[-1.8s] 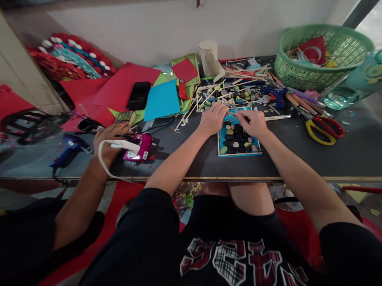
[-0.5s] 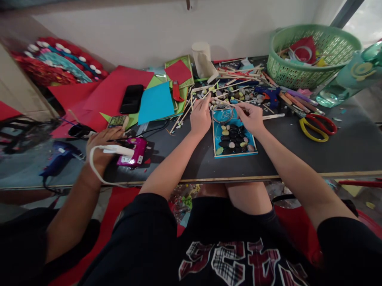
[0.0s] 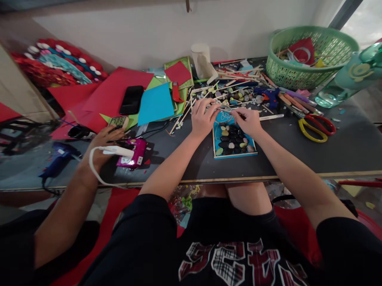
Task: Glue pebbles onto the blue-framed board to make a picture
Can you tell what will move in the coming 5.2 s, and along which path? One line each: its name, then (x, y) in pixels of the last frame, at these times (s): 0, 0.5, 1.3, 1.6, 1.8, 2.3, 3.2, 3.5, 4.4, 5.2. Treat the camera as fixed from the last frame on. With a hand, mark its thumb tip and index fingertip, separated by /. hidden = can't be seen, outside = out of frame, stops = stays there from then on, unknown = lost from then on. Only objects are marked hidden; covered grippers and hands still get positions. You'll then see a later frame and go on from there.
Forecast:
left hand: (219, 110)/(219, 105) (222, 112)/(220, 113) (220, 113)/(221, 117) (221, 114)/(221, 116) (221, 115)/(219, 116) (212, 108)/(214, 108) (208, 106)/(208, 99) (221, 123)/(223, 122) (229, 117)/(228, 111) (224, 113)/(226, 111)
right hand: (231, 110)/(229, 117) (229, 113)/(227, 118) (232, 110)/(229, 120) (231, 111)/(229, 121) (231, 110)/(229, 120) (254, 93)/(253, 94) (295, 98)/(297, 89) (265, 97)/(262, 92) (228, 115)/(229, 113) (260, 116)/(254, 113)

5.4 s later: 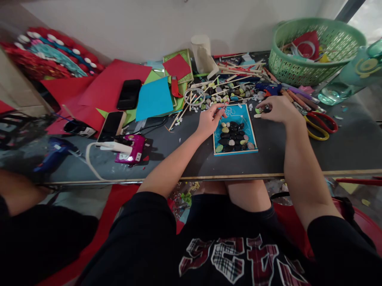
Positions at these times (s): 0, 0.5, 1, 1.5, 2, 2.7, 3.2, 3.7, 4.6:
blue hot glue gun with red trigger: (272, 90) (272, 90) (272, 90) (272, 90) (272, 90) (273, 91) (277, 71) (284, 82) (296, 75)
left hand: (224, 108)/(226, 107) (224, 108)/(226, 106) (222, 106)/(224, 105) (224, 110)/(222, 109) (243, 103)/(243, 91) (240, 105)/(235, 95) (231, 97)/(228, 94) (230, 97)/(226, 94) (250, 106)/(251, 99)
right hand: (261, 114)/(255, 110) (252, 108)/(254, 106) (247, 104)/(258, 100) (254, 105)/(254, 101) (247, 98)/(246, 98) (262, 96)/(274, 93) (278, 89)/(280, 81) (280, 95)/(287, 90) (283, 88)/(292, 83)

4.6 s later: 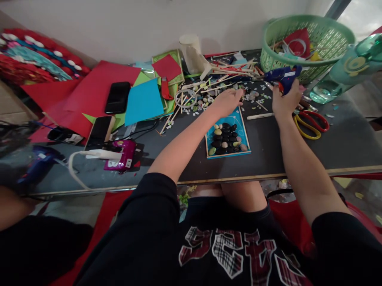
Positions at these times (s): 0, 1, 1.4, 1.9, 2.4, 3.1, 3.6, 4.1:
blue hot glue gun with red trigger: (286, 75) (266, 88) (267, 88) (269, 88) (285, 79) (285, 79) (283, 80) (282, 82)
left hand: (242, 106)/(244, 99) (238, 97)/(233, 92) (239, 93)/(235, 91) (243, 96)/(245, 91) (244, 102)/(249, 100) (245, 104)/(246, 102) (245, 107)/(248, 103) (243, 105)/(246, 99)
right hand: (276, 88)/(284, 82) (265, 99)/(265, 92) (267, 100)/(265, 90) (268, 96)/(268, 87) (278, 93)/(284, 83) (273, 87)/(285, 78) (273, 93)/(288, 81) (275, 94)/(289, 82)

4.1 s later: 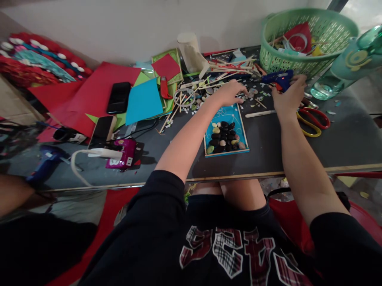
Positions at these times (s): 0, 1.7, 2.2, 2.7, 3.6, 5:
blue hot glue gun with red trigger: (281, 78) (274, 84) (272, 85) (279, 87) stops
right hand: (275, 90)/(289, 77) (273, 90)/(279, 79) (270, 86)/(276, 78) (246, 96)/(242, 92) (219, 111)/(217, 111) (225, 104)/(217, 103)

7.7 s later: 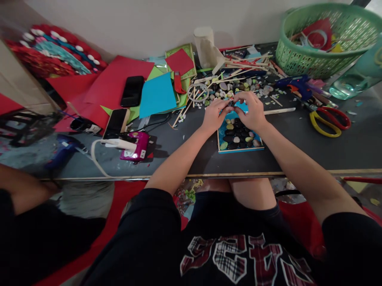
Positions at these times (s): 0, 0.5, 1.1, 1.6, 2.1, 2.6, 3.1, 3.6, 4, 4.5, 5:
left hand: (233, 108)/(234, 106) (233, 108)/(233, 106) (233, 107)/(231, 109) (233, 107)/(230, 112) (233, 107)/(232, 112) (233, 107)/(233, 111) (233, 106)/(232, 111) (234, 107)/(235, 109) (234, 106)/(233, 110) stops
right hand: (232, 106)/(231, 101) (231, 105)/(231, 101) (231, 107)/(232, 100) (230, 106)/(233, 101) (230, 109)/(232, 100) (230, 109)/(233, 100) (230, 108)/(234, 101) (230, 108)/(235, 100) (230, 109)/(234, 100) (229, 109)/(237, 96) (230, 106)/(236, 97)

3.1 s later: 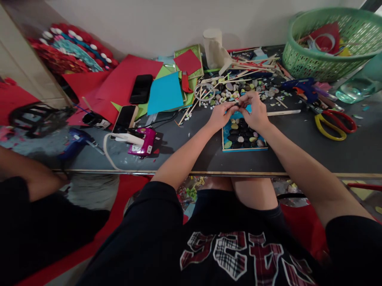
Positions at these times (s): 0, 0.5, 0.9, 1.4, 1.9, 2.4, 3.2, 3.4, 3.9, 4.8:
left hand: (239, 107)/(237, 112) (239, 107)/(239, 110) (239, 107)/(238, 111) (239, 106)/(239, 110) (239, 106)/(237, 112) (238, 105)/(237, 109) (238, 108)/(239, 108) (239, 109)/(238, 110) (241, 111)/(241, 109) (238, 106)/(238, 103)
right hand: (235, 108)/(240, 101) (236, 109)/(241, 101) (235, 109)/(240, 101) (234, 109)/(243, 97) (235, 107)/(241, 98) (236, 107)/(241, 93) (242, 105)/(239, 106) (241, 107)/(239, 106) (241, 109)/(240, 107) (239, 102)/(238, 105)

